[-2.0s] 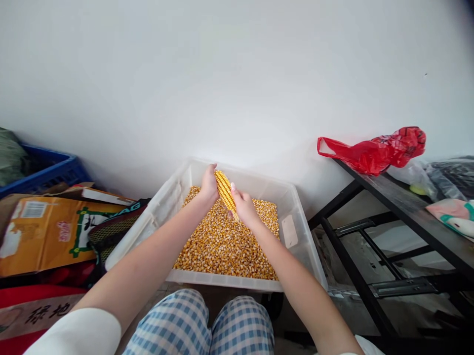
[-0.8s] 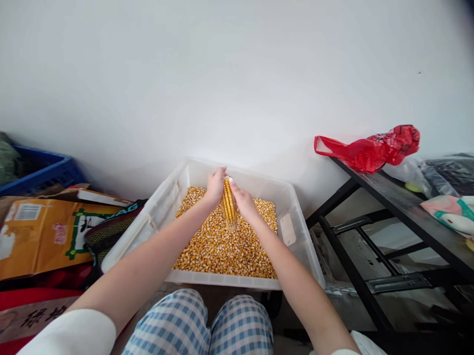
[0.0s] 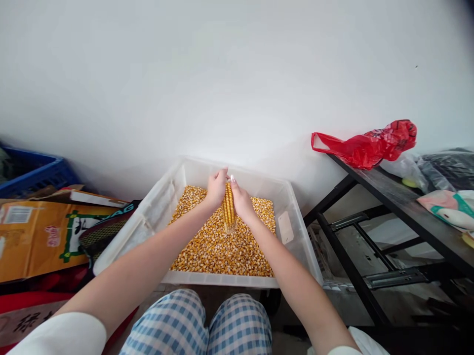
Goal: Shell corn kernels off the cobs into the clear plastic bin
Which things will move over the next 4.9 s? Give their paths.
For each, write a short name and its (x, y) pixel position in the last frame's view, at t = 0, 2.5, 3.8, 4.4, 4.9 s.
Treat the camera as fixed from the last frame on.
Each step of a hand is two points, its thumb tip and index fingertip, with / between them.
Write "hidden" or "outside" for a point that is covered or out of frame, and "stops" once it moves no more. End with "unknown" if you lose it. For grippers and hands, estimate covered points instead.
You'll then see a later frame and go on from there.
yellow corn cob: (230, 205) (214, 189) (217, 193) (220, 198) (224, 202)
left hand: (229, 169)/(228, 180) (199, 162)/(203, 167) (205, 165)/(209, 170) (210, 166)/(213, 172) (215, 169)/(216, 175)
right hand: (234, 182)/(224, 192) (219, 194)/(214, 193) (223, 190)/(220, 195) (224, 189)/(222, 202) (223, 190)/(222, 200)

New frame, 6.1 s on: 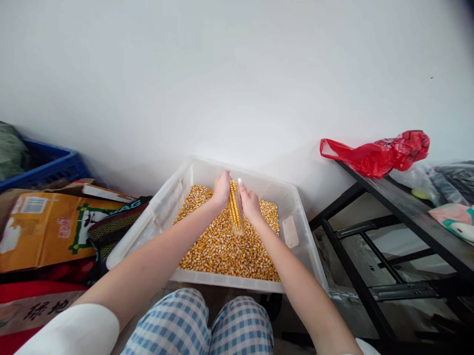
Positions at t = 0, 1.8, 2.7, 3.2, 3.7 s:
yellow corn cob: (236, 206) (233, 202) (260, 187) (257, 191) (260, 193)
left hand: (230, 171)/(232, 180) (221, 167)/(229, 177) (265, 214)/(261, 210) unknown
right hand: (241, 186)/(235, 198) (238, 187)/(231, 193) (274, 175)/(261, 178) (268, 179)/(259, 188) (274, 178)/(265, 191)

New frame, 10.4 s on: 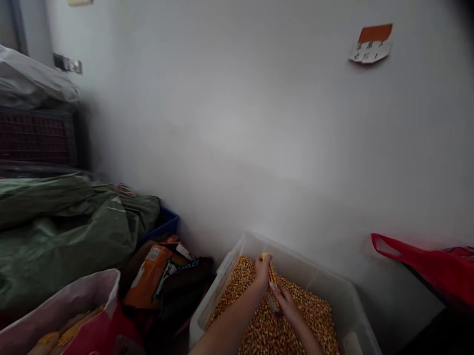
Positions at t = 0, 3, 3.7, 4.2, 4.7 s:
yellow corn cob: (272, 283) (277, 273) (280, 289) (284, 290) (284, 289)
left hand: (272, 253)/(270, 257) (273, 247)/(275, 254) (278, 257)/(278, 263) unknown
right hand: (274, 285)/(270, 288) (282, 281)/(276, 281) (280, 283)/(275, 284) (289, 277)/(280, 278) unknown

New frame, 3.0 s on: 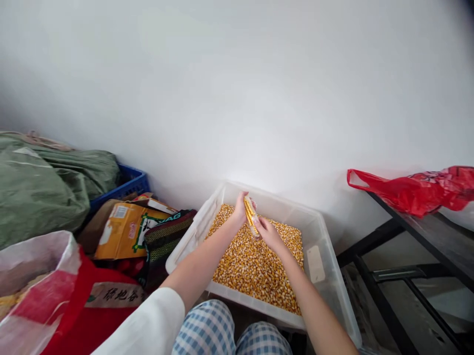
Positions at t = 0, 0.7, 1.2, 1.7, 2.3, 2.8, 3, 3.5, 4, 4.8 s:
yellow corn cob: (252, 216) (254, 229) (259, 229) (258, 228) (258, 227) (265, 229) (266, 228) (267, 225) (285, 212) (290, 217)
left hand: (248, 194)/(250, 200) (253, 203)/(253, 208) unknown

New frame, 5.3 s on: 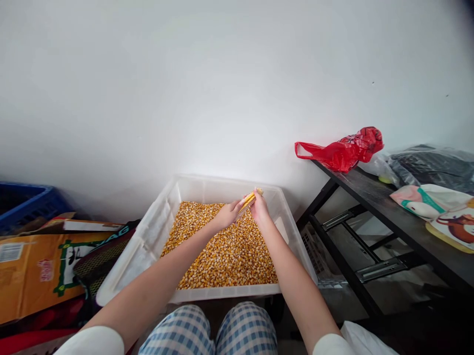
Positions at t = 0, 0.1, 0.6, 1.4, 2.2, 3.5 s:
yellow corn cob: (248, 201) (248, 201) (249, 202) (250, 198) (236, 190) (256, 204)
left hand: (244, 205)/(247, 204) (243, 203)/(246, 205) (247, 205)/(247, 211) (246, 203)/(244, 208) (232, 194)/(239, 201) (250, 218)/(249, 215)
right hand: (256, 188)/(254, 193) (256, 188)/(254, 194) (250, 190)/(251, 194) (259, 190)/(251, 194) (248, 191)/(237, 193) (276, 190)/(262, 193)

